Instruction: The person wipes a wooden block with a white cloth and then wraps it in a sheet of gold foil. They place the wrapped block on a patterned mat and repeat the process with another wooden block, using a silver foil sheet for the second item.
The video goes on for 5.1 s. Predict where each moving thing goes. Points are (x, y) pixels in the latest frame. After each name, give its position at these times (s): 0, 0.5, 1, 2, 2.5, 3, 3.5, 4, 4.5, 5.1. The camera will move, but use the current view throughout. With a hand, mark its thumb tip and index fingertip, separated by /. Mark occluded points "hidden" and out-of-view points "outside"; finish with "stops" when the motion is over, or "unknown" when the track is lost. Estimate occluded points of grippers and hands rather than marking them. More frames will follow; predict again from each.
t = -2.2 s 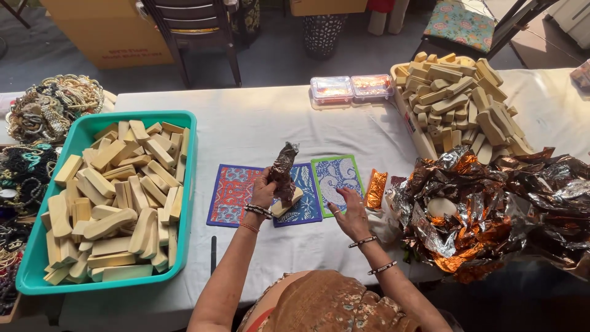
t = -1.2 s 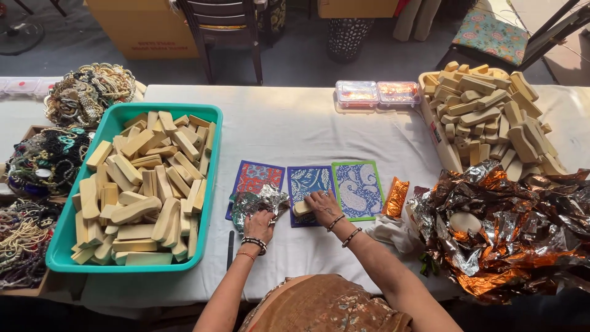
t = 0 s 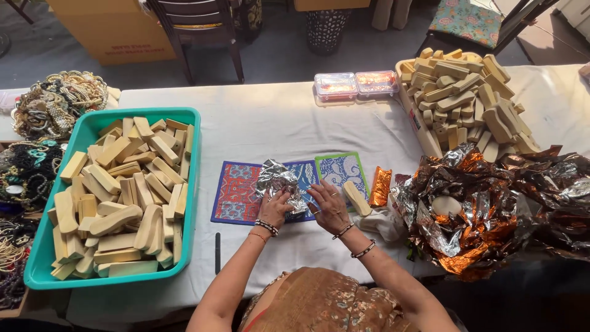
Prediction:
silver and copper foil sheet: (279, 184) (295, 181) (306, 176) (300, 178) (299, 173) (301, 176) (303, 174) (298, 177) (313, 179) (308, 184)
left hand: (284, 207)/(291, 207) (294, 205)/(305, 204) (301, 191)/(300, 182) (302, 198)/(292, 179) (310, 206)/(304, 190) (312, 205)/(308, 187) (311, 206)/(308, 188) (310, 213)/(310, 193) (320, 217)/(317, 199) (306, 201)/(303, 188)
right hand: (309, 204)/(308, 190) (319, 186)/(315, 194) (318, 198)/(326, 192) (313, 203)/(318, 185) (300, 191)/(296, 173) (306, 170)/(304, 155) (316, 199)/(313, 183) (346, 195)/(345, 186) (300, 211)/(292, 194) (326, 193)/(323, 182)

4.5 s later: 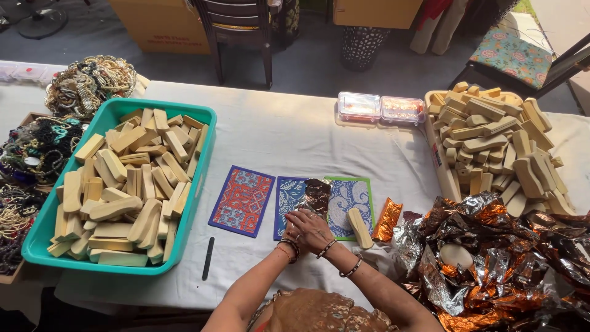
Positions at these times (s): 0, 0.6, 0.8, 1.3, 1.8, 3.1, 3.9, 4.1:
silver and copper foil sheet: (313, 200) (307, 203) (297, 197) (300, 201) (298, 195) (299, 202) (300, 198) (296, 201)
pair of pale wooden blocks: (360, 228) (360, 228) (360, 228) (360, 228) (360, 228) (354, 223) (295, 199) (308, 198)
left hand: (315, 239)/(315, 220) (302, 221)/(302, 208) (306, 227)/(305, 205) (306, 229)/(290, 192) (304, 231)/(304, 218) (311, 241)/(314, 218) (307, 239)/(307, 221) (306, 242)/(305, 223)
right hand: (292, 233)/(287, 214) (325, 217)/(322, 205) (319, 215)/(317, 205) (327, 213)/(330, 206) (289, 210)/(289, 197) (351, 234)/(366, 213) (300, 210)/(302, 195) (313, 211)/(317, 196)

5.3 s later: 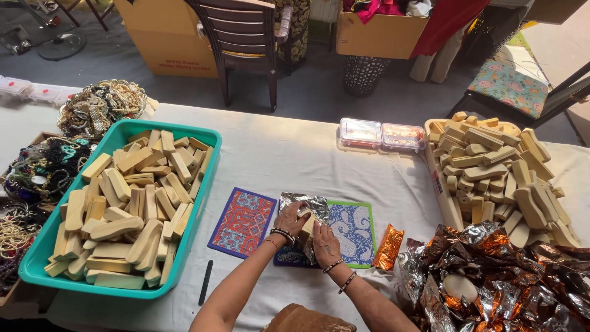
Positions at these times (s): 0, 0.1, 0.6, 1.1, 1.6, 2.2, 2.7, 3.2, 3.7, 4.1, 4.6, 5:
pair of pale wooden blocks: (307, 224) (307, 224) (311, 226) (307, 220) (303, 232) (308, 239) (307, 241) (299, 238) (299, 228) (302, 227) (300, 236) (301, 236)
left hand: (307, 211)/(303, 204) (307, 223)/(301, 217) (309, 274)/(311, 258) (313, 249)/(315, 233) (303, 273)/(304, 257) (294, 247)/(301, 229) (293, 249)/(302, 233) (291, 248)/(296, 228) (297, 236)/(297, 222) (306, 267)/(306, 254) (297, 234)/(288, 218) (308, 247)/(297, 221)
right hand: (318, 235)/(318, 218) (318, 235)/(318, 220) (322, 239)/(321, 221) (313, 236)/(314, 216) (322, 245)/(311, 227) (324, 249)/(317, 227) (328, 243)/(324, 236) (316, 248)/(304, 230) (308, 246)/(307, 222) (311, 238)/(312, 220) (308, 249)/(305, 225) (314, 247)/(305, 224)

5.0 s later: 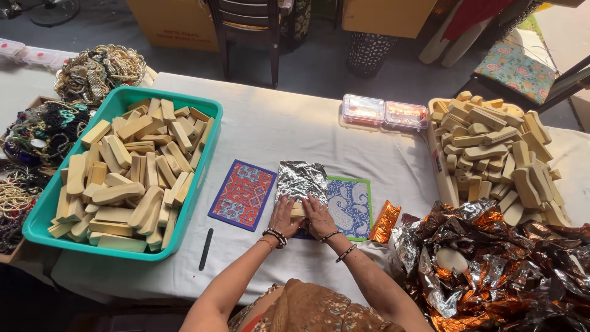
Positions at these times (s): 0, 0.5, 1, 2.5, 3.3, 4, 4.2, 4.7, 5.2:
pair of pale wooden blocks: (298, 209) (300, 209) (302, 211) (302, 201) (301, 184) (302, 202) (302, 203) (304, 207) (305, 210)
left hand: (304, 219)/(295, 194) (291, 216)/(300, 205) (292, 219)/(295, 199) (301, 207)/(298, 202) (301, 192)/(295, 181) (298, 198)/(298, 197) (297, 201)/(297, 198) (298, 201)/(298, 199) (299, 205)/(300, 202)
right hand: (311, 220)/(303, 197) (308, 209)/(306, 198) (303, 218)/(310, 199) (308, 221)/(308, 210) (304, 212)/(307, 194) (305, 205)/(306, 205) (308, 206)/(307, 201) stops

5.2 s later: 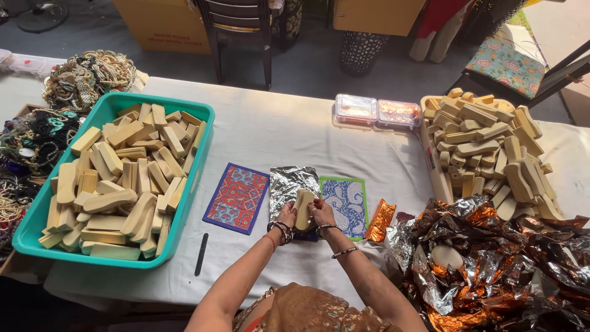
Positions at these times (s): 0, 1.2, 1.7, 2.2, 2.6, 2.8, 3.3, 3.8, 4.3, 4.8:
left hand: (297, 205)/(297, 202) (296, 214)/(290, 200) (300, 220)/(285, 200) (293, 202)/(291, 198) (301, 230)/(290, 203) (289, 210)/(275, 195) (304, 231)/(294, 206) (286, 217)/(286, 210) (286, 201)/(284, 199) (290, 212)/(295, 202)
right hand: (309, 203)/(308, 200) (306, 205)/(310, 203) (299, 212)/(308, 200) (302, 219)/(295, 201) (307, 221)/(291, 204) (300, 214)/(299, 198) (297, 226)/(302, 203) (308, 218)/(298, 204) (303, 203)/(304, 199) (304, 201)/(305, 198)

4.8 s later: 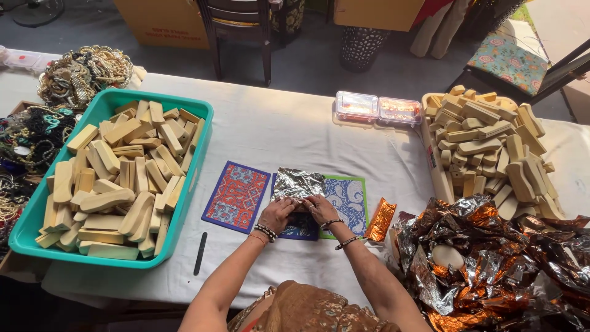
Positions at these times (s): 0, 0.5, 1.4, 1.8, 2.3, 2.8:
silver and copper foil sheet: (299, 189) (296, 189) (292, 195) (291, 195) (291, 201) (294, 206)
right hand: (304, 202)/(305, 199) (308, 202)/(311, 198) (301, 207)/(299, 199) (302, 207)/(301, 197) (301, 216)/(300, 199) (302, 210)/(304, 204)

